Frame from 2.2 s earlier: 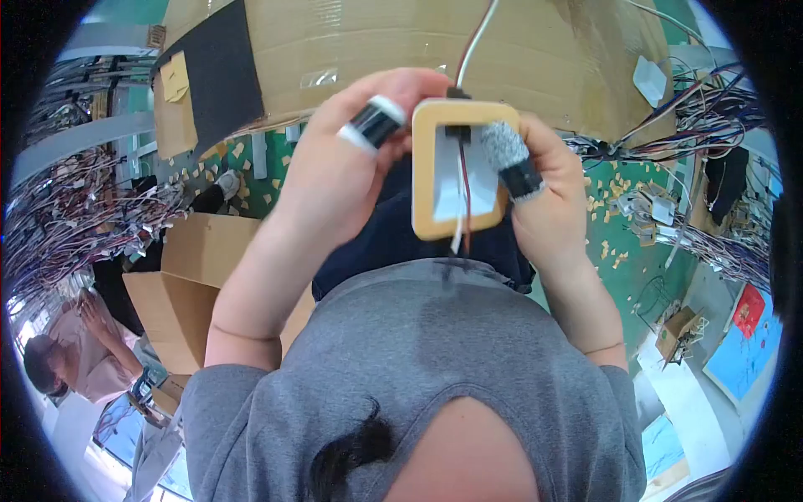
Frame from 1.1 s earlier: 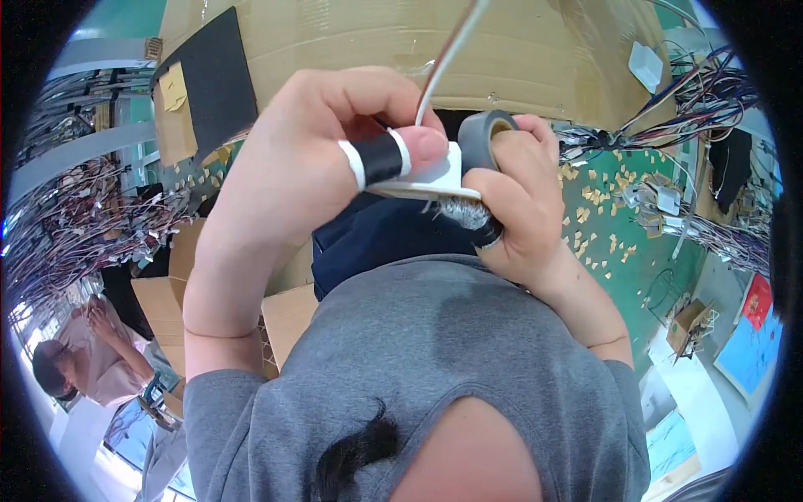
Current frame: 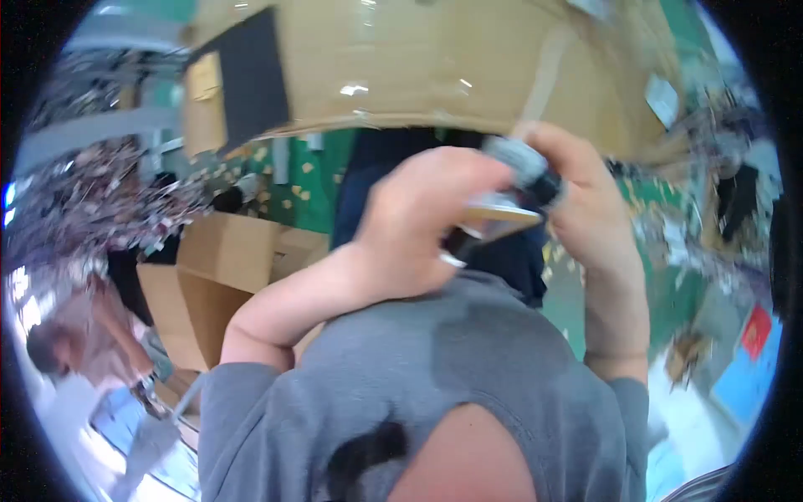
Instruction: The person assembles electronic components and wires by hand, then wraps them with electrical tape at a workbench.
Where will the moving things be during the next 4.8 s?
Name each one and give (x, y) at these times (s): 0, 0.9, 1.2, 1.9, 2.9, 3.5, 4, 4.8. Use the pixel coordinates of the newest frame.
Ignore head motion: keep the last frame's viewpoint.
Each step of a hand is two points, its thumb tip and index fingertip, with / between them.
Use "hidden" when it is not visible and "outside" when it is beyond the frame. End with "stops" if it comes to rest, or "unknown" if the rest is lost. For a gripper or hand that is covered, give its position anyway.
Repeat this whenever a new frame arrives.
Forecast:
white plastic housing with tan rim and wires: (496, 216) (496, 279) (493, 285) (496, 299) (485, 284) (481, 293) (480, 285) (500, 314)
gray electrical tape roll: hidden (536, 218) (528, 237) (540, 256) (533, 231) (542, 238) (526, 244) (539, 265)
left hand: (484, 218)/(501, 177) (502, 212)/(495, 241) (502, 244)/(495, 241) (493, 272)/(474, 282) (481, 246)/(480, 228) (469, 272)/(448, 264) (465, 277)/(462, 264) (480, 294)/(474, 286)
right hand: (506, 178)/(501, 176) (568, 279)/(536, 171) (560, 284)/(508, 190) (519, 327)/(528, 265) (521, 309)/(518, 259) (531, 319)/(523, 265) (538, 299)/(519, 266) (552, 307)/(530, 291)

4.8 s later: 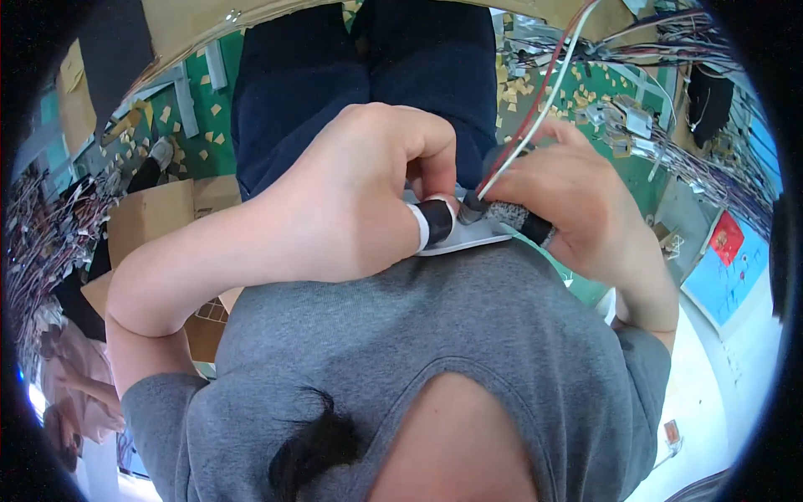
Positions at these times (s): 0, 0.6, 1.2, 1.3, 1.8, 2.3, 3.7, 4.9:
white plastic housing with tan rim and wires: (464, 233) (413, 134) (555, 136) (567, 133) (585, 126) (604, 160) (525, 151) (534, 41)
gray electrical tape roll: (504, 161) (409, 61) (447, 59) (436, 62) (452, 67) (426, 110) (350, 129) (397, 57)
left hand: (430, 212)/(419, 203) (363, 80)/(362, 79) (487, 119)/(485, 0) (496, 147)/(510, 56) (511, 87)/(514, 52) (490, 169)/(497, 120) (378, 222)/(444, 156) (446, 81)/(440, 64)
right hand: (532, 214)/(499, 196) (441, 76)/(423, 71) (592, 18)/(525, 80) outside/(518, 64) (648, 24)/(508, 36) (729, 99)/(552, 85) (488, 190)/(539, 99) (515, 77)/outside

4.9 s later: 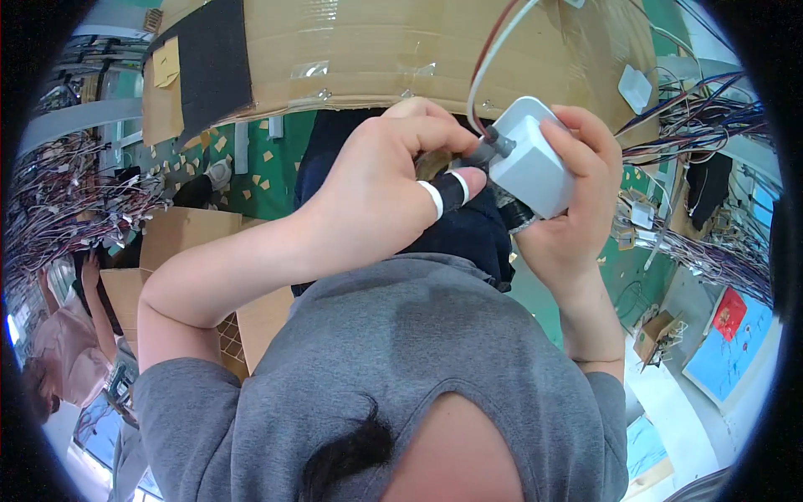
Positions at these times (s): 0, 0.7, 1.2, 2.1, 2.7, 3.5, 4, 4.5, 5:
white plastic housing with tan rim and wires: (532, 161) (490, 200) (497, 258) (507, 204) (509, 242) (509, 213) (504, 238) (480, 229) (505, 217)
gray electrical tape roll: (437, 166) (512, 115) (483, 159) (418, 201) (465, 182) (463, 174) (407, 173) (460, 159) (423, 171)
left hand: (468, 189)/(466, 174) (415, 106)/(441, 146) (458, 236)/(472, 205) (465, 239)/(446, 182) (478, 246)/(502, 174) (465, 238)/(477, 123) (443, 220)/(444, 166) (447, 193)/(420, 184) (440, 195)/(442, 164)
right hand: (518, 186)/(548, 126) (477, 203)/(480, 150) (514, 236)/(441, 219) (472, 226)/(516, 167) (490, 264)/(477, 199) (476, 231)/(497, 170) (510, 271)/(482, 214) (467, 250)/(478, 196) (490, 234)/(507, 182)

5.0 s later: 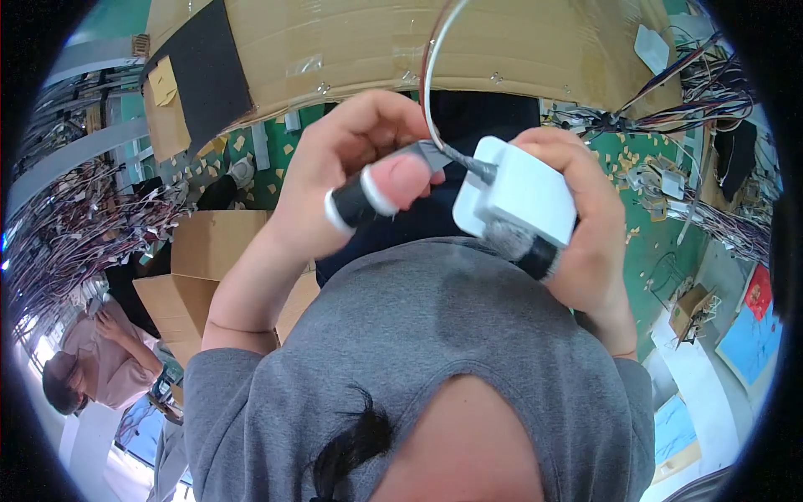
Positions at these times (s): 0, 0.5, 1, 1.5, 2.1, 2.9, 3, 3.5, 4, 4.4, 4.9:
white plastic housing with tan rim and wires: (517, 198) (503, 220) (493, 197) (459, 218) (486, 283) (547, 156) (567, 144) (638, 189) hidden hidden hidden
gray electrical tape roll: (420, 158) (435, 154) (436, 124) (492, 145) (556, 143) (611, 146) (618, 146) (717, 258) (568, 22) (690, 271) (737, 260)
multicolored wire harness: hidden hidden hidden hidden outside outside outside outside (633, 53) (754, 263) hidden
left hand: (439, 183)/(443, 148) (461, 190)/(490, 145) (415, 143)/(417, 151) (465, 164)/(430, 173) (490, 241)/(430, 235) (562, 96)/(544, 113) (555, 119)/(547, 121) outside (532, 161)/(564, 132) unknown
right hand: (503, 217)/(516, 160) (494, 239)/(488, 186) (475, 213)/(489, 164) (550, 205)/(569, 110) (530, 245)/(508, 231) (516, 198)/(520, 123) (555, 162)/(578, 129) (704, 250)/(719, 251) (583, 19)/(572, 15) (713, 328)/(701, 303) (764, 317)/(741, 303)

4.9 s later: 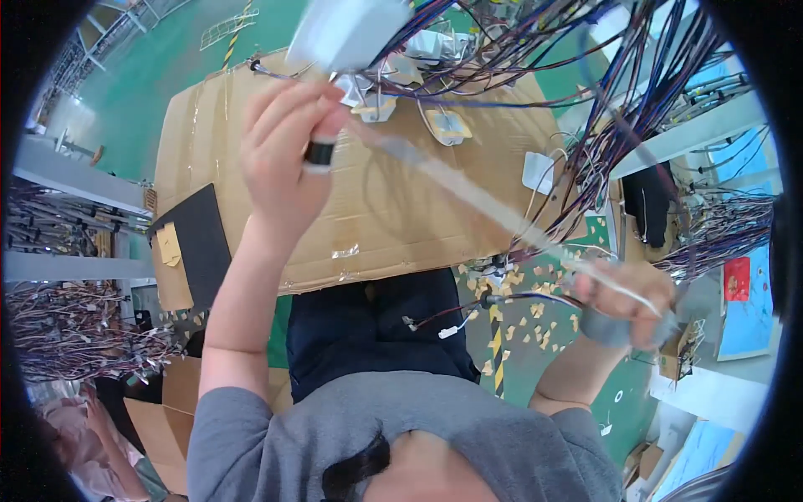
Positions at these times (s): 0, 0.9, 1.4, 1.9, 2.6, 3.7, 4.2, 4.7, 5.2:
gray electrical tape roll: (609, 326) (464, 344) (444, 376) (515, 191) (355, 315) hidden hidden (406, 285) (359, 381)
white plastic housing with tan rim and wires: hidden hidden (191, 67) (266, 344) (370, 363) (365, 338) (380, 348) (385, 334) (383, 371)
narrow white wired housing: (349, 28) (269, 120) (230, 187) (233, 272) (241, 257) stops
multicolored wire harness: (621, 295) (531, 307) (545, 382) (531, 215) (451, 230) stops
left hand: (331, 105)/(338, 93) (434, 143)/(445, 123) outside (225, 242)/(231, 243) (264, 180)/(280, 163) (318, 299)/(337, 296) (300, 288)/(328, 290) (353, 336)/(355, 319) (346, 357)/(351, 346)
right hand: (658, 347)/(631, 352) (476, 341)/(471, 334) (499, 372)/(475, 357) (525, 197)/(523, 180) (364, 301)/(348, 307) (369, 362)/(371, 303) (379, 376)/(381, 324) (385, 341)/(393, 306) (383, 406)/(364, 338)

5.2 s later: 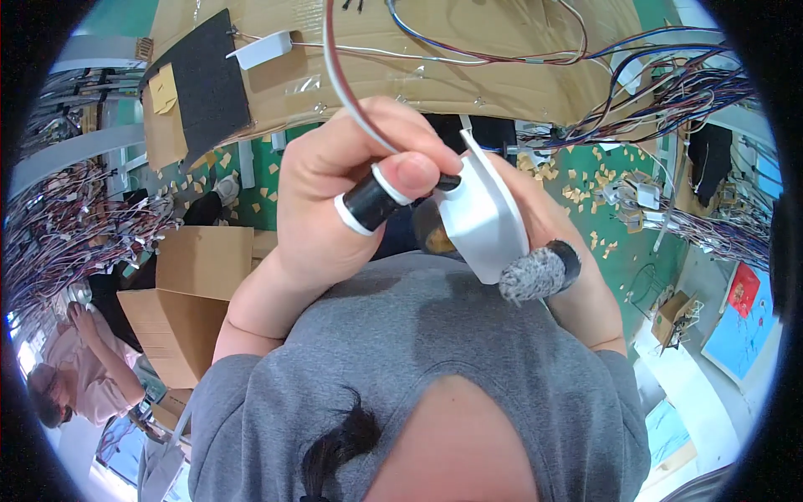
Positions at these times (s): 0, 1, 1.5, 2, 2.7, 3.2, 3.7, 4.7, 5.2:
gray electrical tape roll: (435, 230) (501, 149) (526, 117) (511, 114) hidden hidden hidden hidden hidden
white plastic housing with tan rim and wires: (484, 213) (495, 204) (489, 187) (468, 176) (430, 133) (432, 81) (427, 79) (435, 261) (444, 182)
left hand: (438, 180)/(445, 166) (467, 201)/(458, 170) (469, 161)/(458, 156) (437, 121)/(443, 133) (448, 121)/(437, 77) (424, 89)/(421, 73) (419, 92)/(420, 80) (448, 183)/(461, 198) (466, 190)/(456, 154)
right hand: (480, 271)/(440, 170) (471, 277)/(477, 163) (469, 205)/(510, 147) (447, 192)/(490, 138) (461, 138)/(443, 113) (456, 106)/(450, 95) (461, 96)/(446, 88) (480, 239)/(442, 211) (487, 196)/(467, 153)

